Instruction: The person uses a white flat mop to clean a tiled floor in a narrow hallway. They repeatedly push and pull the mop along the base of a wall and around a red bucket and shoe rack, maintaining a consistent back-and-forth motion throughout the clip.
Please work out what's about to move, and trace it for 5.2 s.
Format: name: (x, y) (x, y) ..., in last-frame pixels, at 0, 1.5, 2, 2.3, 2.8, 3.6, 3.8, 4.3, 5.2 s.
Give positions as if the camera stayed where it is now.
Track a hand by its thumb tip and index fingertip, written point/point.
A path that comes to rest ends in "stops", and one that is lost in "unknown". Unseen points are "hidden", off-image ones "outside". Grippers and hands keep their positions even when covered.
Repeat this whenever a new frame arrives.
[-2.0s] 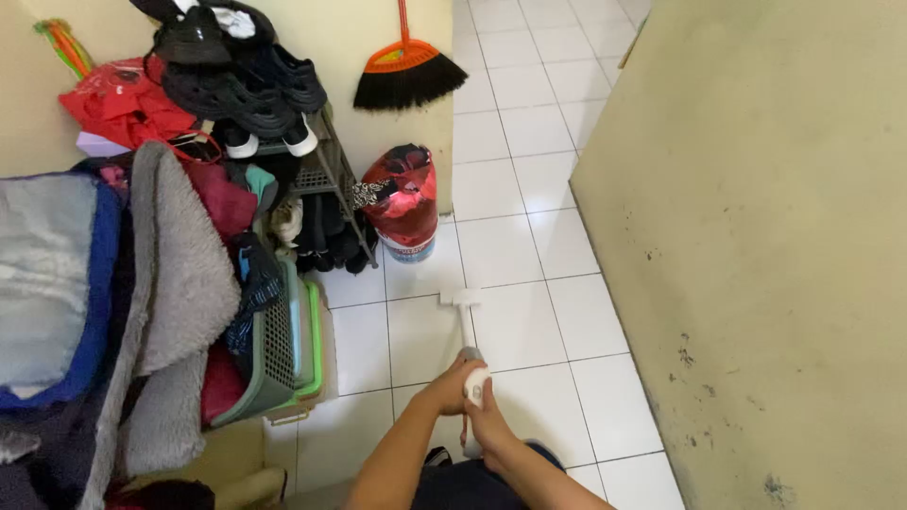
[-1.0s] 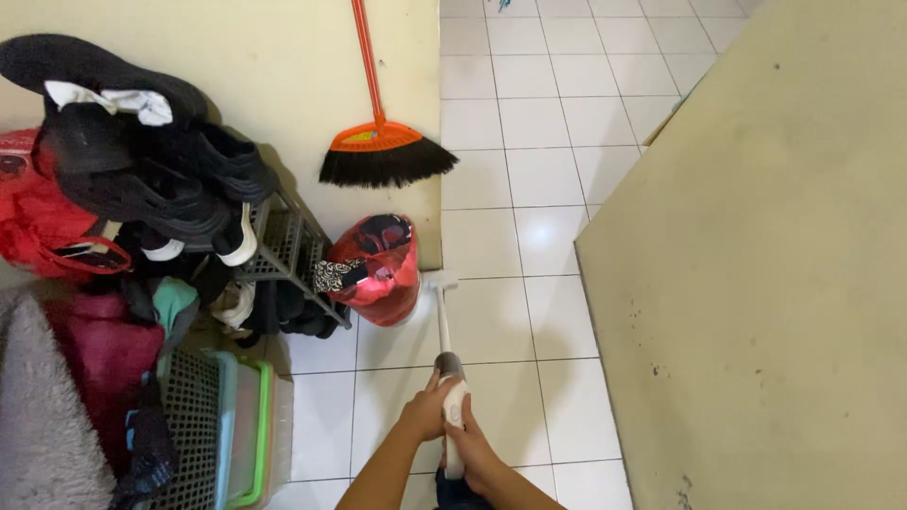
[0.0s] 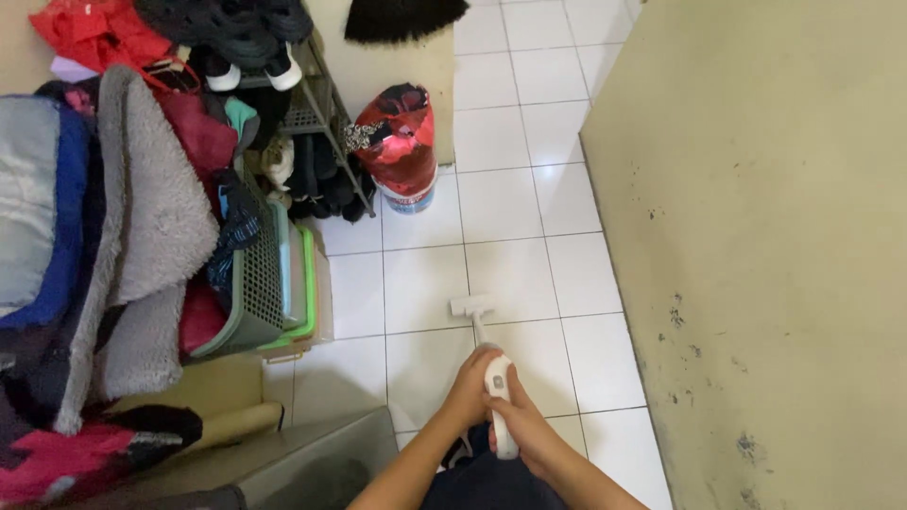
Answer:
white flat mop with grey handle section: (486, 348) (467, 188) (476, 224) (496, 288) (513, 327) (484, 215) (488, 211) (511, 283) (525, 306)
left hand: (501, 383)/(504, 354) (472, 227)/(479, 205) (486, 270)/(489, 240) (507, 347)/(511, 303) (523, 367)/(526, 340) (488, 231)/(483, 234) (492, 233)/(493, 234) (517, 348)/(527, 300) (532, 364)/(539, 326)
right hand: (489, 399)/(507, 362) (465, 218)/(483, 202) (474, 262)/(497, 242) (492, 341)/(516, 317) (514, 383)/(544, 347) (481, 261)/(496, 243) (486, 255)/(500, 237) (509, 334)/(527, 316) (531, 367)/(545, 341)

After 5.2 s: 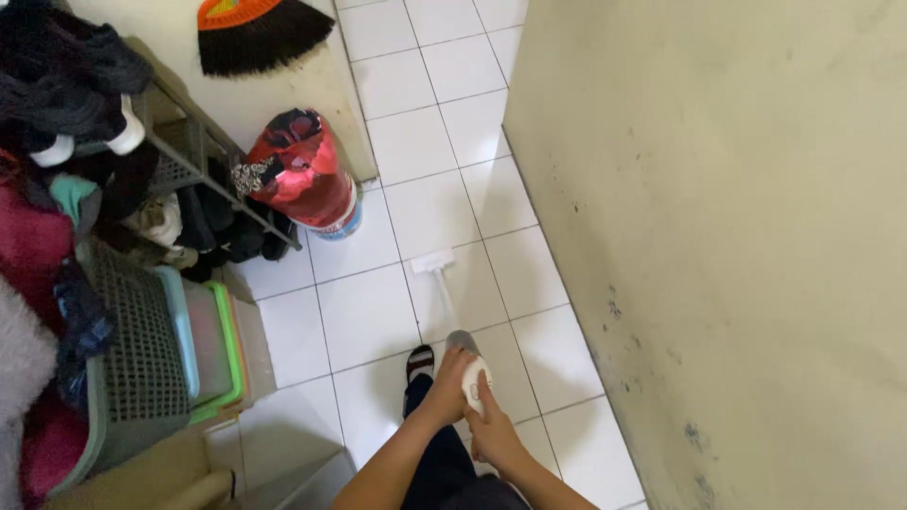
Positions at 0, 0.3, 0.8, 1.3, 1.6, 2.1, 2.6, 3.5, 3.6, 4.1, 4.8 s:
white flat mop with grey handle section: (459, 339) (439, 273) (432, 256) (497, 374) (523, 409) (489, 330) (451, 236) (537, 393) (543, 417) (538, 382) (495, 225)
left hand: (477, 395)/(477, 355) (457, 328)/(457, 295) (445, 311)/(452, 278) (520, 440)/(520, 390) (549, 465)/(542, 412) (509, 395)/(511, 346) (474, 284)/(475, 257) (565, 458)/(566, 401) (566, 467)/(571, 419) (556, 436)/(561, 386) (501, 271)/(503, 235)
right hand: (466, 409)/(482, 373) (444, 326)/(459, 302) (436, 309)/(452, 288) (516, 446)/(530, 409) (550, 480)/(549, 436) (512, 398)/(515, 363) (468, 281)/(474, 265) (561, 462)/(569, 425) (570, 486)/(574, 439) (558, 448)/(565, 403) (504, 266)/(521, 247)

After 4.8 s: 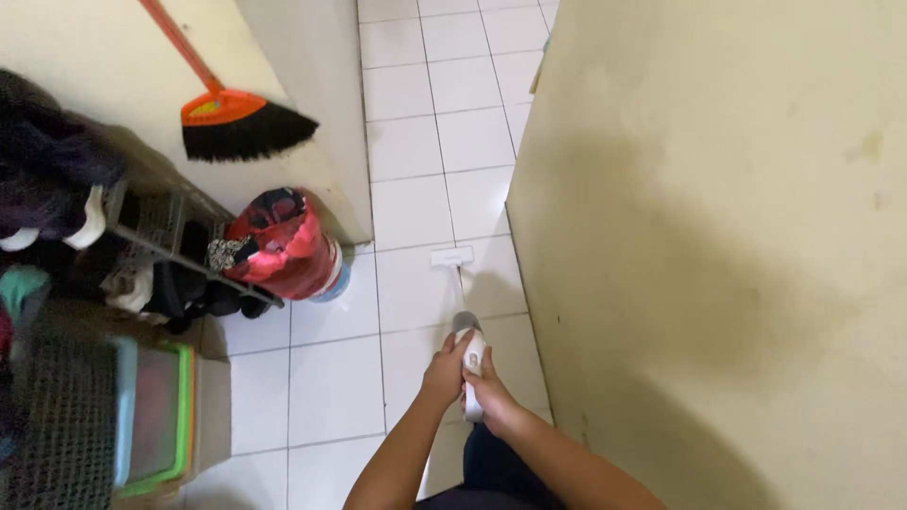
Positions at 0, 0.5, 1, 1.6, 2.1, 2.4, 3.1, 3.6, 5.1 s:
white flat mop with grey handle section: (465, 320) (469, 289) (504, 418) (511, 501) (482, 349) (476, 297) (508, 417) outside (488, 314)
left hand: (465, 368)/(473, 330) (473, 350)/(478, 305) (524, 473)/(521, 427) outside/(539, 502) (504, 401)/(505, 368) (491, 351)/(497, 318) (529, 474)/(534, 435) outside (509, 365)/(508, 338)
right hand: (466, 369)/(489, 345) (475, 342)/(502, 327) (520, 493)/(539, 444) outside (492, 416)/(505, 382) (485, 356)/(498, 333) (525, 495)/(535, 454) outside (496, 380)/(510, 356)

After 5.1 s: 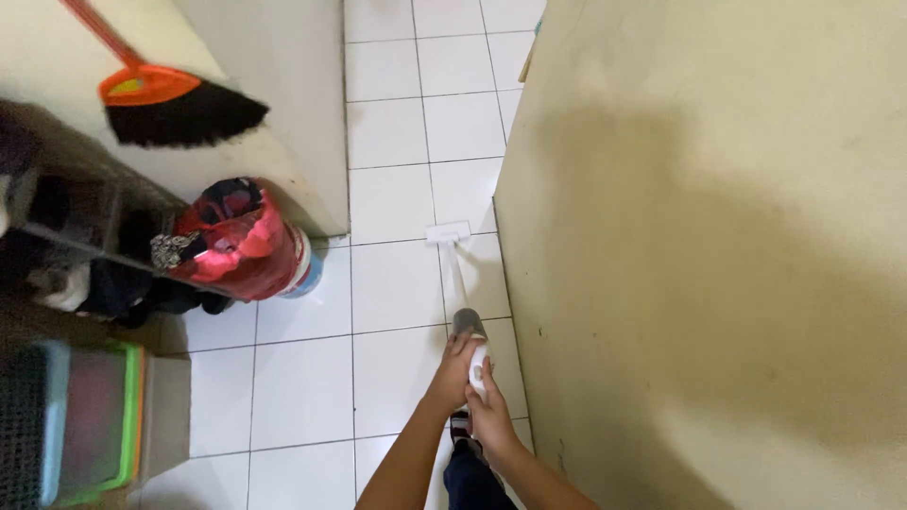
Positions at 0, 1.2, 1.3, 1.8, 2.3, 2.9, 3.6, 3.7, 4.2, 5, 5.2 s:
white flat mop with grey handle section: (465, 316) outside outside (475, 374) (469, 267) (482, 278) (531, 461) (536, 483) (527, 461) (486, 277) (492, 299)
left hand: (484, 370)/(485, 342) outside outside (489, 416)/(491, 387) (487, 312)/(486, 288) (485, 342)/(502, 298) outside/(556, 495) outside outside/(549, 491) (490, 343)/(505, 298) (497, 355)/(510, 326)
right hand: (469, 388)/(487, 361) outside outside (475, 457)/(488, 404) (471, 324)/(485, 296) (484, 334)/(497, 310) outside/(555, 505) outside outside (491, 337)/(504, 310) (496, 366)/(507, 336)

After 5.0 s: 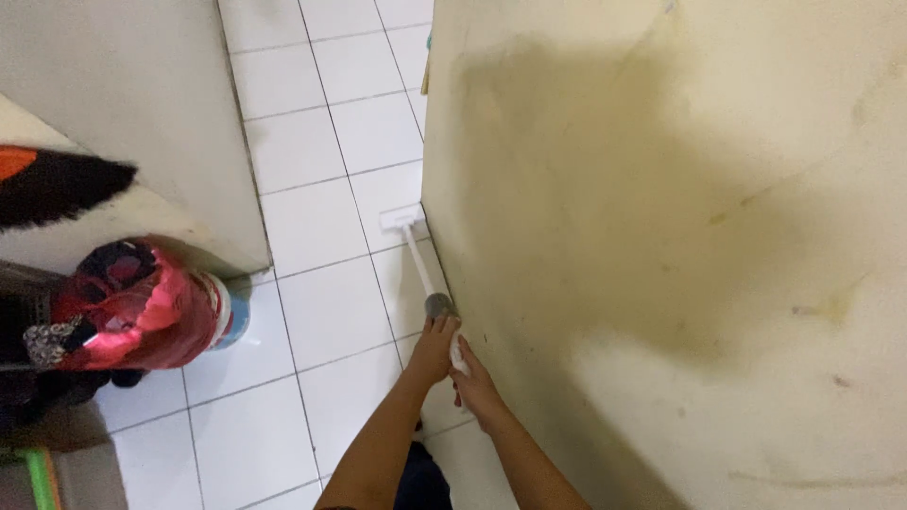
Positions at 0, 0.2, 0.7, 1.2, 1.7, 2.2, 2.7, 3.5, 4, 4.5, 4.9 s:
white flat mop with grey handle section: (437, 302) (447, 325) (501, 490) outside outside (466, 436) (438, 345) outside outside outside (425, 450)
left hand: (454, 367)/(460, 318) (462, 379)/(470, 348) outside/(529, 499) outside outside (486, 490)/(486, 458) (449, 411)/(454, 372) outside outside outside (442, 494)/(453, 444)
right hand: (451, 370)/(460, 336) (461, 399)/(467, 363) outside outside outside outside/(493, 483) (448, 420)/(462, 389) outside outside outside outside/(450, 479)

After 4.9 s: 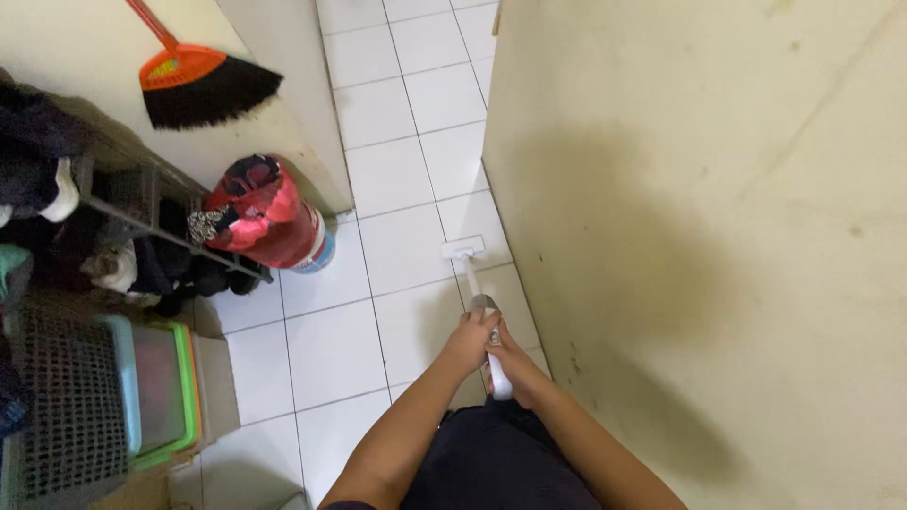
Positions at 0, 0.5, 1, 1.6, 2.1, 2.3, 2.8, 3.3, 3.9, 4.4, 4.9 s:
white flat mop with grey handle section: (480, 302) (459, 204) (462, 205) (491, 320) (528, 426) (547, 477) (520, 448) (475, 338) (442, 226) (436, 210) (454, 303)
left hand: (492, 350)/(501, 310) (465, 249)/(476, 214) (471, 257)/(477, 216) (505, 375)/(506, 327) (542, 486)/(546, 443) outside/(570, 490) (534, 494)/(537, 462) (482, 391)/(490, 341) (445, 279)/(456, 237) (446, 261)/(451, 224) (470, 357)/(473, 312)
right hand: (484, 341)/(501, 319) (465, 225)/(476, 221) (469, 235)/(482, 215) (498, 369)/(513, 335) (544, 493)/(554, 441) outside/(580, 493) outside/(546, 466) (478, 389)/(494, 350) (442, 264)/(459, 240) (443, 240)/(454, 220) (467, 353)/(480, 321)

